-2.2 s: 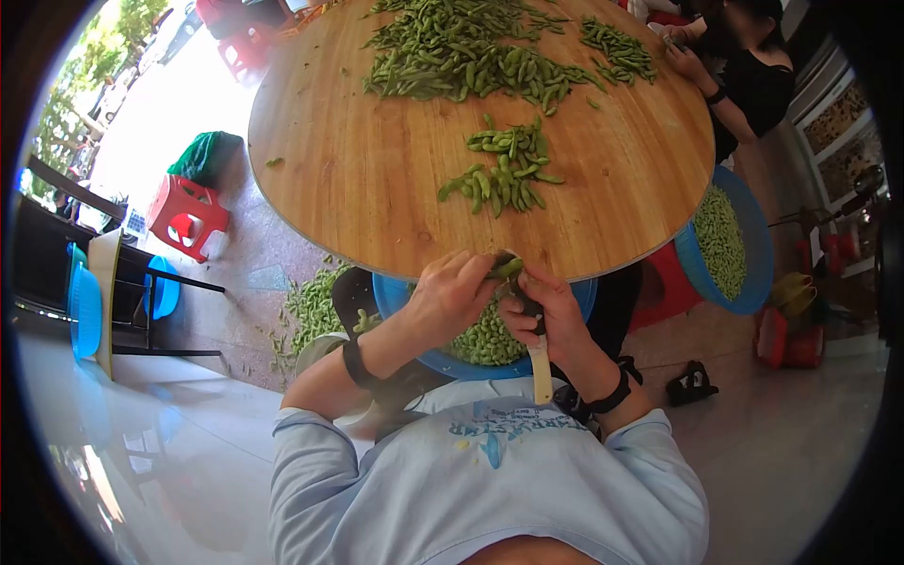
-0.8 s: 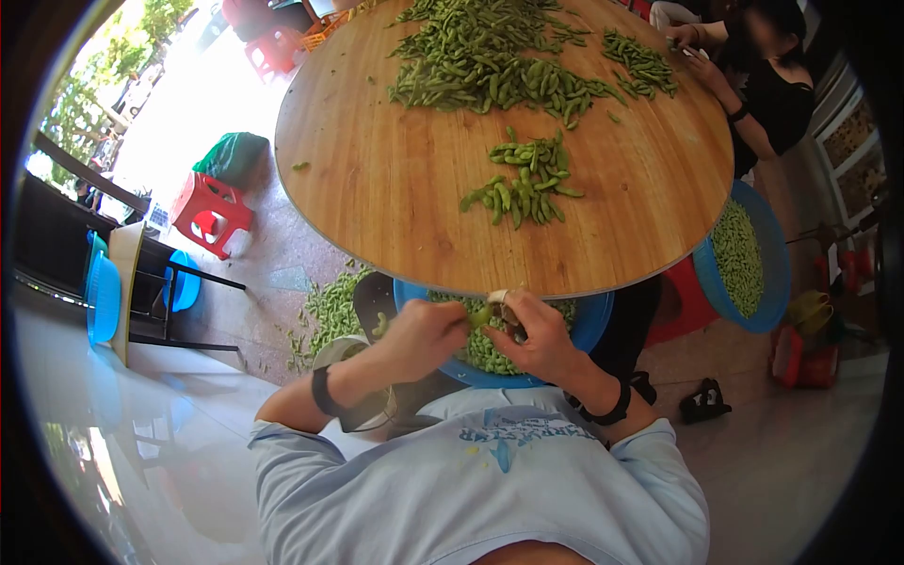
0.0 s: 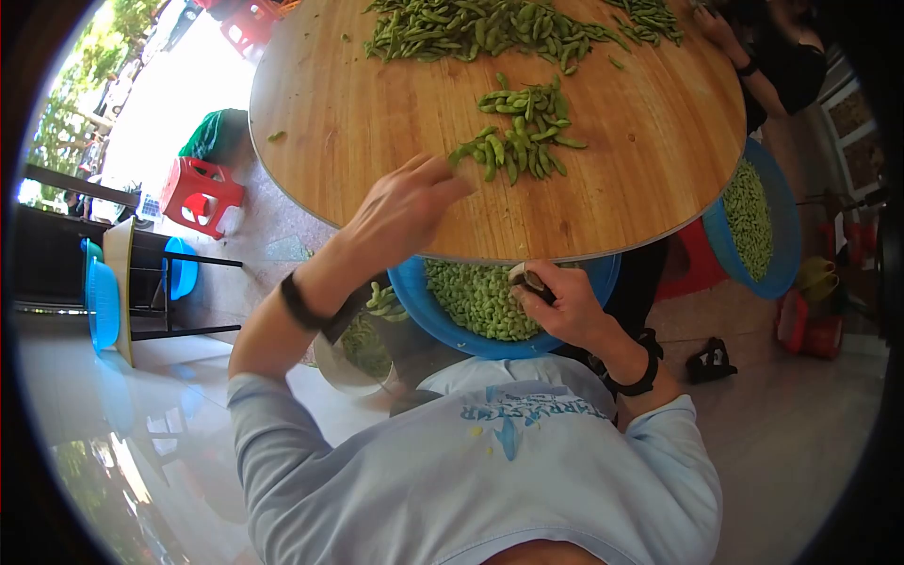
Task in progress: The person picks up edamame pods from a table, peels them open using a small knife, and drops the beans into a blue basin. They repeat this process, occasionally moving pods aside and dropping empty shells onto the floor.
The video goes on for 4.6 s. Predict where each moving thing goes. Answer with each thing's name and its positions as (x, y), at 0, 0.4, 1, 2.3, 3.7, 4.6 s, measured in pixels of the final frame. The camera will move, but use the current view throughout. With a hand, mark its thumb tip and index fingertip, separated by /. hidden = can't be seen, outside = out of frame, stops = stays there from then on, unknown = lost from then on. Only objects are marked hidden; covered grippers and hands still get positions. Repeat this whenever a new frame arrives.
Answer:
small knife with cream handle: (542, 292) (563, 302) (541, 311) (558, 334) (569, 294) (543, 304)
green edamame pod: hidden hidden (512, 247) (527, 280) (531, 276) hidden
left hand: (436, 206)/(465, 188) (481, 175)/(496, 160) (500, 254)/(502, 255) (508, 300)/(513, 273) (505, 309)/(513, 285) (395, 312)/(392, 294)
right hand: (520, 296)/(519, 282) (553, 266)/(534, 234) (530, 269)/(508, 232) (545, 292)/(530, 283) (550, 291)/(550, 275) (526, 303)/(524, 287)

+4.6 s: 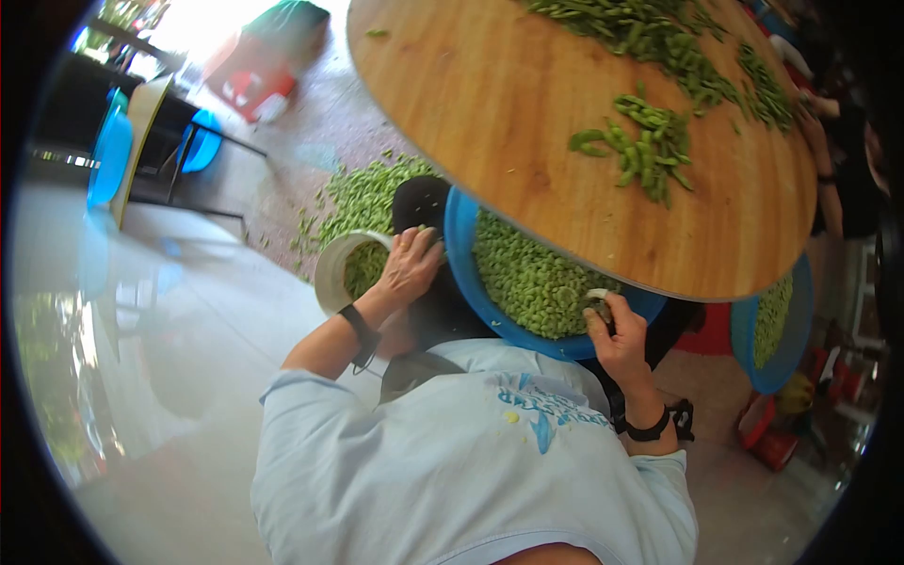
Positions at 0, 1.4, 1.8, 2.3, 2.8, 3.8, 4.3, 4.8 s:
small knife with cream handle: (607, 319) (631, 352) (624, 357) (621, 354) (618, 319) (627, 347) stops
green edamame pod: hidden (632, 209) (632, 259) (625, 268) (611, 276) hidden hidden hidden
green edamame pod: hidden hidden hidden hidden hidden (628, 145) (637, 267) (627, 272)
left hand: (435, 263)/(440, 245) (612, 214)/(614, 198) (612, 276)/(613, 250) (605, 277)/(609, 230) (604, 286)/(610, 258) (601, 169)/(618, 166) (622, 271)/(627, 267) (612, 272)/(618, 266)
right hand: (591, 312)/(596, 296) (654, 288)/(634, 255) (646, 294)/(625, 267) (630, 293)/(613, 278) (598, 312)/(604, 273) (628, 306)/(621, 282) (647, 297)/(638, 255) (636, 300)/(629, 260)

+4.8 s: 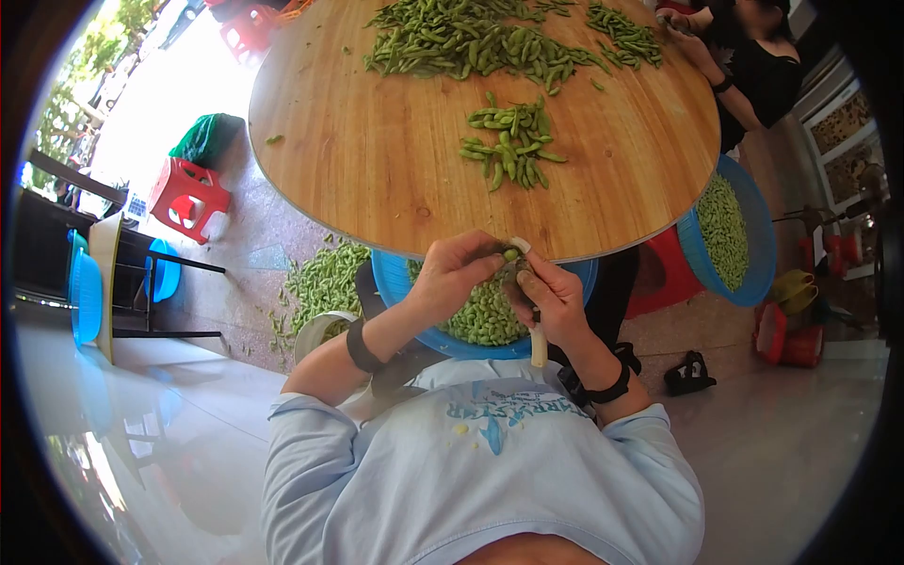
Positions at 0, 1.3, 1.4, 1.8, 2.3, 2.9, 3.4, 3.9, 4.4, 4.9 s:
small knife with cream handle: (535, 316) (547, 310) (551, 311) (551, 296) (535, 315) (547, 327) (539, 330) (544, 292) (533, 282) (518, 294)
green edamame pod: hidden hidden (485, 146) (502, 157) (515, 235) (524, 254) (521, 243) (523, 253) (508, 275) (497, 282)
left hand: (497, 260)/(504, 254) (469, 153)/(478, 140) (474, 149)/(486, 136) (488, 172)/(493, 169) (496, 245)/(500, 244) (501, 257)/(505, 260) (505, 256)/(506, 246) (501, 274)/(507, 264) (500, 291)/(502, 284) (496, 294)/(506, 280)
right hand: (525, 275)/(508, 245) (533, 278)/(522, 257) (540, 276)/(530, 255) (550, 246)/(533, 224) (532, 257)/(510, 233) (540, 263)/(515, 255) (539, 256)/(522, 254) (519, 267)/(533, 228) (520, 278)/(518, 256) (506, 285)/(507, 268)

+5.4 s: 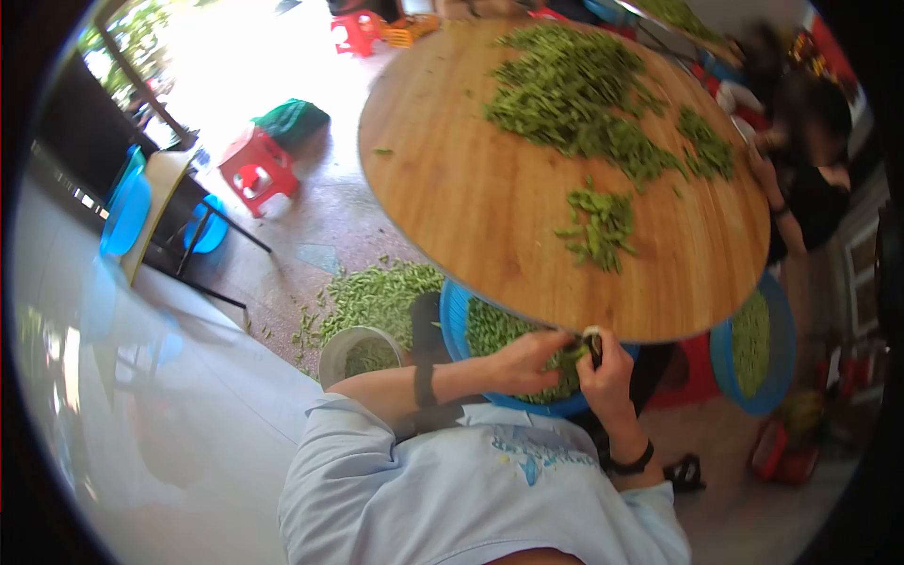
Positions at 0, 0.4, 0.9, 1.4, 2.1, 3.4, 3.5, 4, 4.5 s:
small knife with cream handle: (596, 356) (585, 364) (597, 382) (594, 378) (601, 387) (584, 363) (585, 359) (593, 356) (592, 353)
green edamame pod: hidden (576, 232) (574, 233) (597, 311) (589, 327) (577, 330) (577, 331) (579, 337) hidden
left hand: (559, 371)/(574, 355) (488, 330)/(491, 322) (563, 233)/(561, 222) (579, 316)/(584, 308) (578, 335)/(577, 317) (567, 336)/(581, 327) (569, 337)/(581, 328) (554, 350)/(568, 333) (523, 282)/(532, 272)
right hand: (587, 352)/(591, 333) (575, 357)/(580, 342) (595, 342)/(584, 322) (601, 333)/(590, 306) (600, 339)/(586, 326) (580, 357)/(581, 333) (586, 352)/(587, 328) (573, 346)/(592, 321) (583, 352)/(584, 328)

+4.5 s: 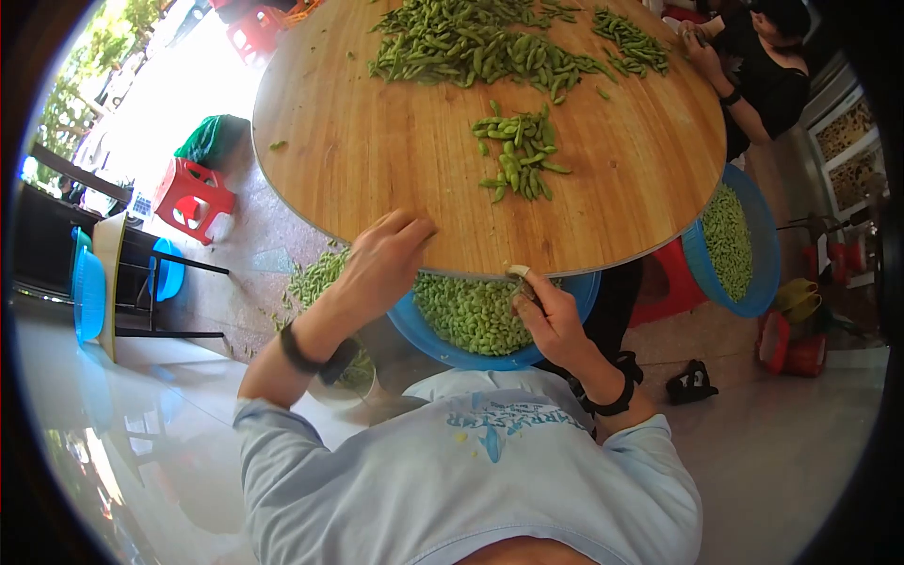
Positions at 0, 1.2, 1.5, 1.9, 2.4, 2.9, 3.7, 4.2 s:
small knife with cream handle: (531, 299) (524, 328) (534, 330) (534, 330) (520, 313) (539, 311) (547, 321) (538, 325)
green edamame pod: (493, 184) (502, 270) (508, 274) (509, 270) (507, 282) hidden hidden hidden
green edamame pod: hidden hidden hidden (503, 187) (503, 187) (503, 187) (521, 230) (516, 257)
left hand: (424, 243)/(432, 229) (495, 269)/(493, 259) (495, 278)/(497, 272) (497, 277)/(500, 270) (499, 280)/(503, 282) (423, 288)/(427, 276) (508, 240)/(509, 233) (502, 269)/(509, 255)
right hand: (520, 302)/(515, 274) (508, 291)/(501, 252) (522, 290)/(506, 256) (522, 292)/(507, 260) (514, 303)/(513, 274) (520, 314)/(519, 294) (547, 267)/(527, 243) (532, 276)/(510, 258)

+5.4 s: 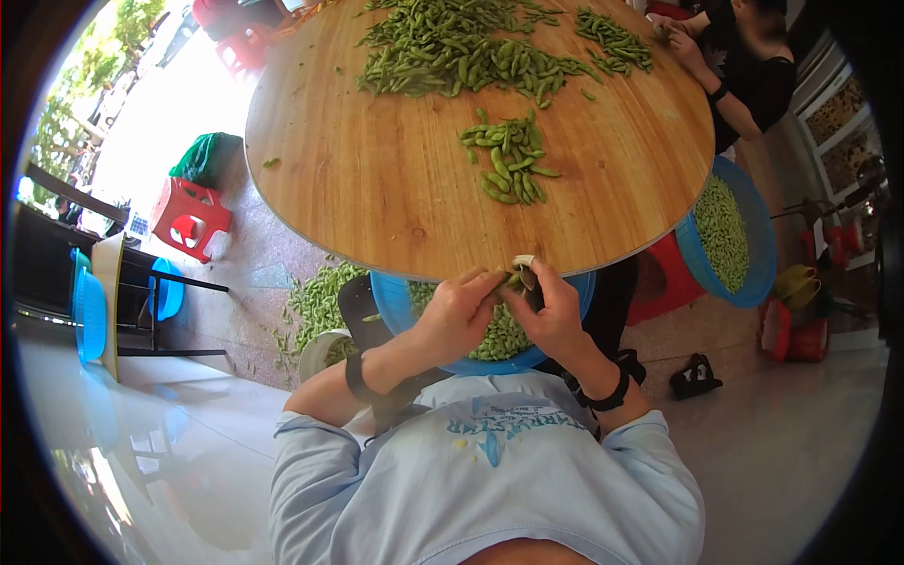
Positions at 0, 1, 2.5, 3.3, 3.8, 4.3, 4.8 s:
small knife with cream handle: (535, 298) (514, 306) (556, 332) (533, 331) (544, 341) (543, 343) (541, 305)
green edamame pod: (514, 278) (502, 301) hidden hidden hidden hidden hidden
green edamame pod: (497, 194) (497, 194) (494, 190) (507, 259) (515, 269) stops
left hand: (495, 298)/(505, 282) (489, 331)/(493, 305) (474, 192)/(490, 180) (496, 275)/(496, 269) (496, 285)/(494, 285) (498, 288)/(498, 274) (496, 285)/(499, 284)
right hand: (507, 293)/(520, 261) (512, 304)/(512, 279) (538, 291)/(521, 275) (521, 282)/(497, 263) (529, 281)/(509, 275) (528, 285)/(510, 280) (518, 276)/(527, 253)

